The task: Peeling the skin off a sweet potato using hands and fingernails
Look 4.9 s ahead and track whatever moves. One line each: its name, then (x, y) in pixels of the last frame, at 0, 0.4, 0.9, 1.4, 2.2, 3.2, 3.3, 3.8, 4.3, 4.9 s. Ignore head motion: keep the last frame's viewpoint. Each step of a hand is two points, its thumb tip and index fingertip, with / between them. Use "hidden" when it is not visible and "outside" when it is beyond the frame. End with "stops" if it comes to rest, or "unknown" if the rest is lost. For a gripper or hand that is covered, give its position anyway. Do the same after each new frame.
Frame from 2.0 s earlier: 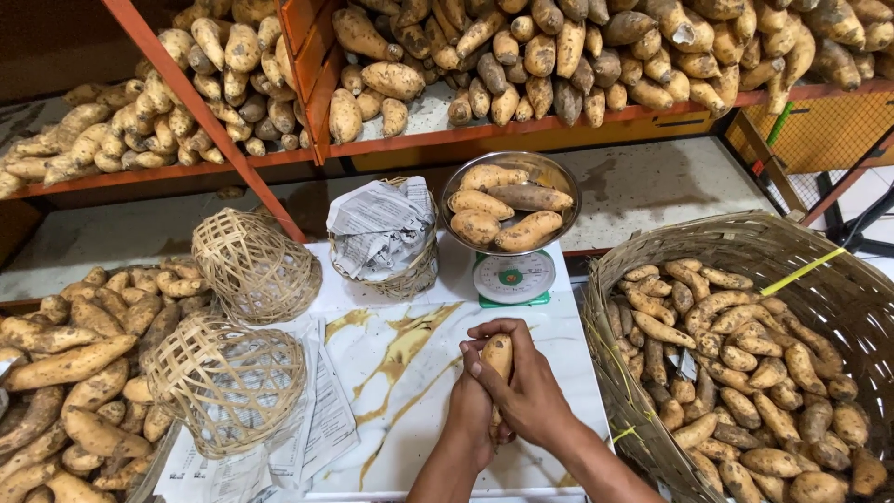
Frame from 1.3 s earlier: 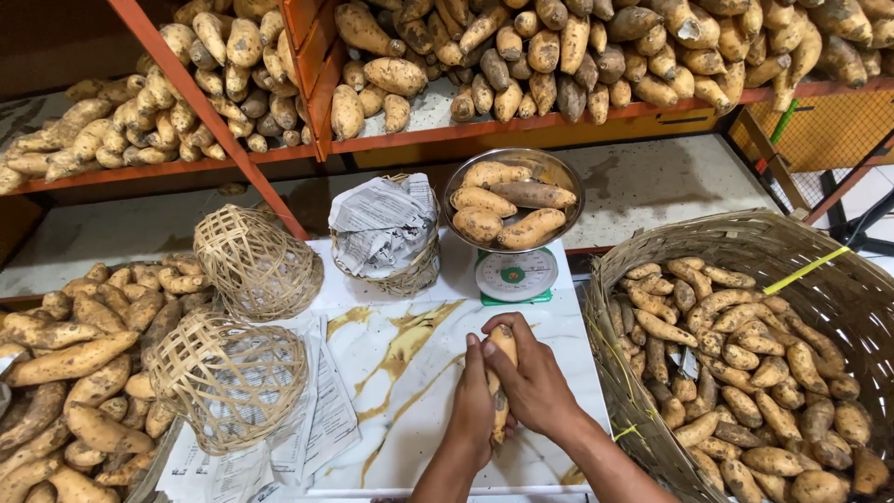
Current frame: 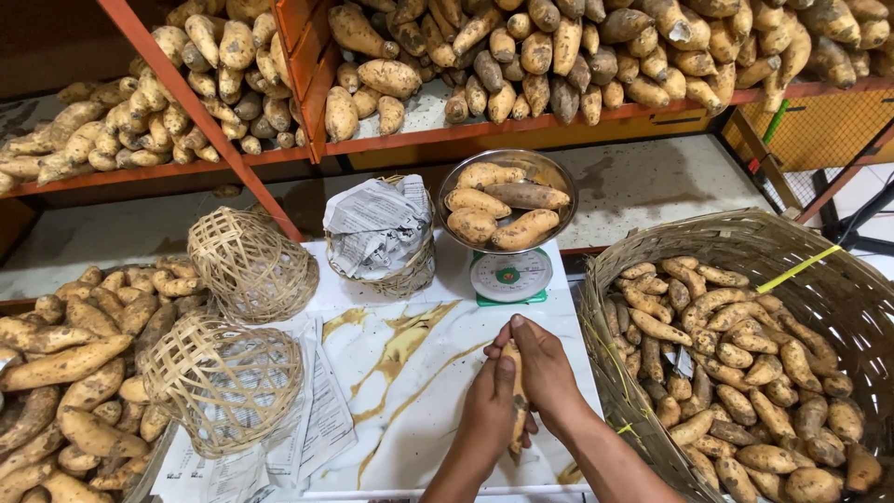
tan tapered sweet potato: (514, 391) (503, 377) (496, 377) (492, 372) (512, 371) (499, 372) (498, 372) (484, 368) (492, 369) (493, 368)
left hand: (503, 355)/(518, 359) (485, 348)/(500, 341) (465, 342)/(503, 352) (483, 339)/(509, 391) (502, 347)/(518, 373) (468, 337)/(513, 365) (469, 337)/(519, 360) (446, 331)/(497, 349) (466, 337)/(512, 362) (465, 336)/(503, 342)
right hand: (514, 319)/(495, 346) (495, 335)/(490, 345) (486, 351)/(478, 333) (501, 333)/(474, 328) (520, 324)/(496, 343) (498, 336)/(493, 333) (515, 321)/(487, 334) (472, 375)/(469, 316) (510, 330)/(479, 328) (519, 329)/(477, 325)

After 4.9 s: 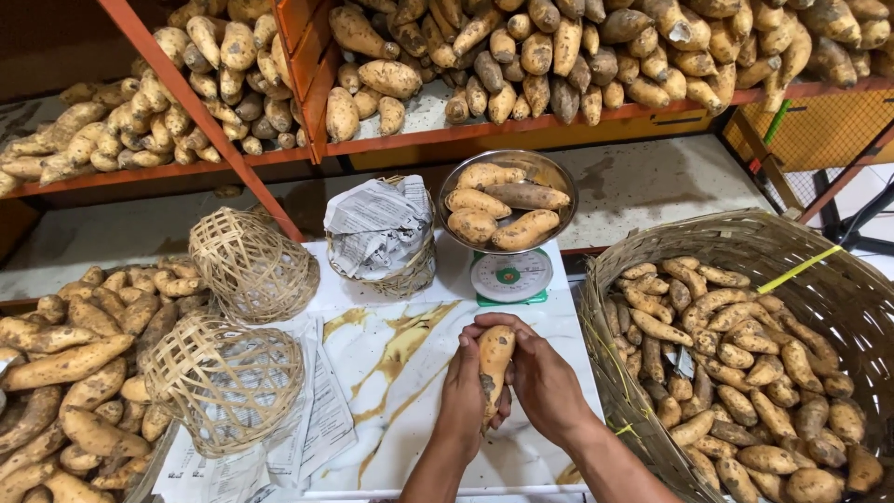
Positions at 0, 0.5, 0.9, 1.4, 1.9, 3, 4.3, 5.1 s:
tan tapered sweet potato: (493, 367) (509, 369) (490, 347) (491, 343) (477, 345) (453, 336) (467, 344) (491, 372)
left hand: (465, 336)/(504, 342) (486, 340)/(514, 340) (486, 341)/(492, 331) (508, 354)/(498, 318) (494, 352)/(489, 316) (483, 349)/(497, 327) (485, 375)/(496, 330) (465, 337)/(474, 313)
right hand: (519, 329)/(477, 325) (527, 327)/(513, 348) (509, 331)/(494, 312) (515, 330)/(503, 317) (499, 347)/(498, 329) (516, 347)/(516, 344) (511, 335)/(505, 337) (505, 331)/(477, 334)

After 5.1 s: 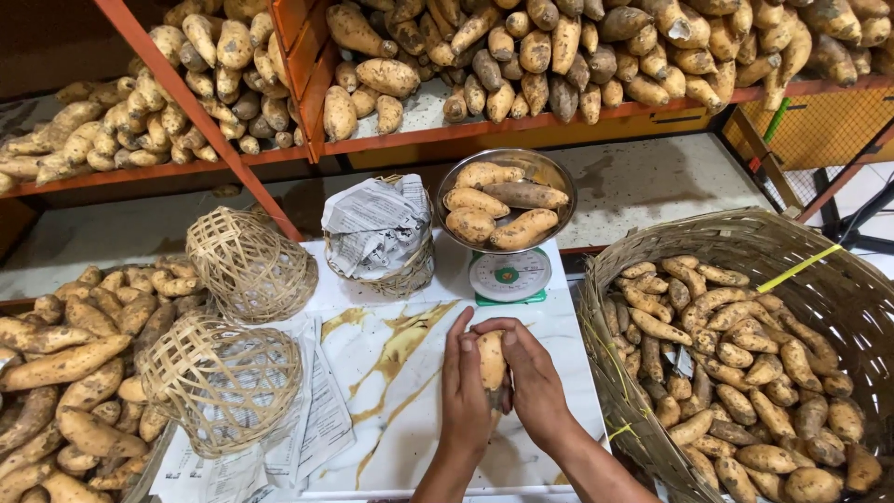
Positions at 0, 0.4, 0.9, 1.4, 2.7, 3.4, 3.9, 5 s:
tan tapered sweet potato: (490, 372) (476, 386) (511, 378) (495, 379) (512, 375) (484, 365) (481, 376) (473, 370)
left hand: (463, 336)/(472, 312) (443, 332)/(496, 370) (509, 355)/(489, 322) (471, 340)/(496, 331) (495, 346)/(505, 331) (474, 339)/(480, 353) (471, 339)/(483, 344) (466, 331)/(482, 337)
right hand: (503, 331)/(475, 333) (494, 339)/(462, 338) (524, 311)/(512, 347) (485, 344)/(483, 338) (526, 313)/(499, 338) (496, 343)/(486, 318) (475, 363)/(466, 322) (488, 356)/(469, 349)

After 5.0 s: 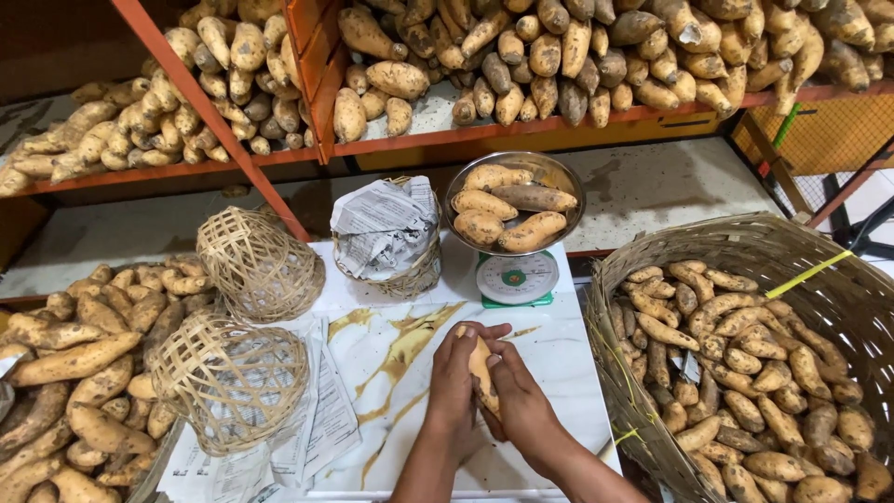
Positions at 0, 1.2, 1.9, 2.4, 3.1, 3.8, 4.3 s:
tan tapered sweet potato: (481, 370) (479, 357) (508, 369) (531, 364) (520, 338) (479, 379) (453, 364)
left hand: (474, 330)/(490, 338) (466, 328)/(493, 327) (506, 348)/(519, 362) (538, 380)/(541, 377) (488, 345)/(505, 403) (493, 355)/(493, 366) (457, 325)/(473, 345)
right hand: (496, 357)/(477, 349) (481, 379)/(481, 330) (513, 333)/(495, 314) (536, 308)/(519, 321) (504, 341)/(499, 340) (475, 419)/(502, 428) (466, 401)/(466, 376)

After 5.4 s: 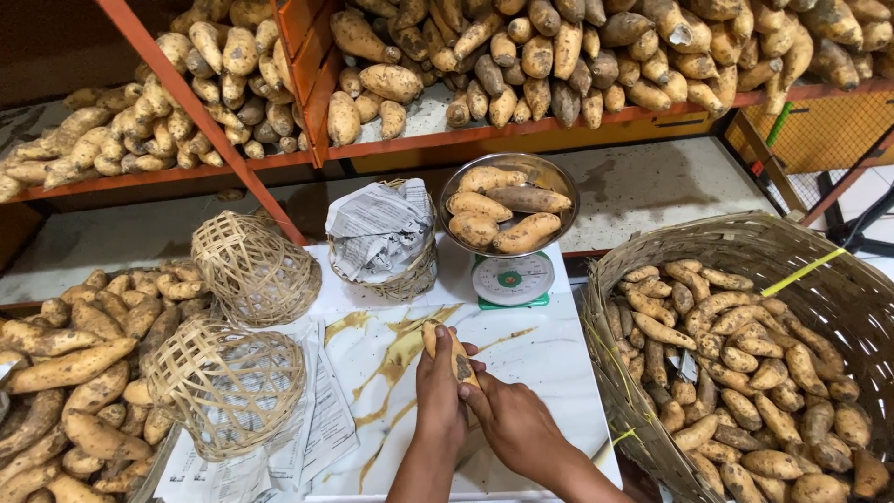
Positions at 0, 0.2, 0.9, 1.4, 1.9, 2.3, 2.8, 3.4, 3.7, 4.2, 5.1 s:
tan tapered sweet potato: (451, 358) (436, 353) (431, 354) (423, 354) (441, 341) (468, 403) (454, 375) (436, 415) (430, 428) (428, 419) (449, 403)
left hand: (438, 327)/(456, 329) (422, 324)/(444, 324) (405, 325)/(435, 327) (391, 327)/(426, 327) (369, 345)/(444, 317) (492, 370)/(501, 377) (482, 370)/(481, 349) (475, 405)/(471, 414) (471, 421)/(461, 437) (473, 406)/(473, 418) (490, 394)/(478, 378)
right hand: (464, 388)/(472, 396) (465, 394)/(480, 419) (465, 394)/(482, 419) (472, 400)/(465, 397) (503, 349)/(501, 346) (500, 351)/(491, 350) (495, 361)/(490, 354) (505, 411)/(488, 408) (497, 427)/(489, 425) (489, 410)/(495, 407) (504, 382)/(518, 405)

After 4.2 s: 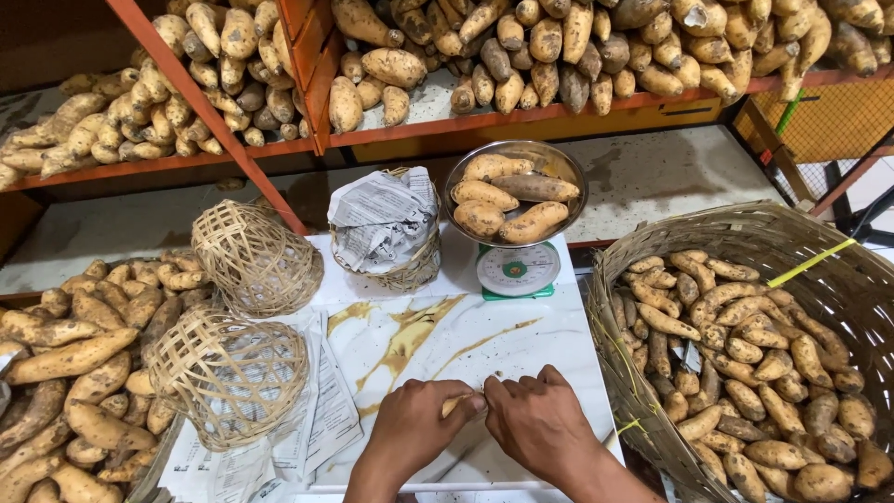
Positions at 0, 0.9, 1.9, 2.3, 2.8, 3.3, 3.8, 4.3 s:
tan tapered sweet potato: (433, 412) (455, 396) (508, 396) (484, 374) (505, 383) (471, 359) (463, 385) (469, 368)
left hand: (479, 399)/(478, 411) (497, 388)/(484, 372) (516, 378)/(507, 365) (484, 342)/(481, 335) (494, 348)/(500, 338) (467, 336)/(467, 323) (430, 311)/(447, 352) (450, 336)/(465, 334)
right hand: (494, 403)/(501, 400) (510, 375)/(525, 399) (518, 324)/(508, 345) (486, 340)/(486, 305) (484, 353)/(486, 311) (478, 377)/(472, 335) (484, 371)/(459, 360) (476, 384)/(471, 361)

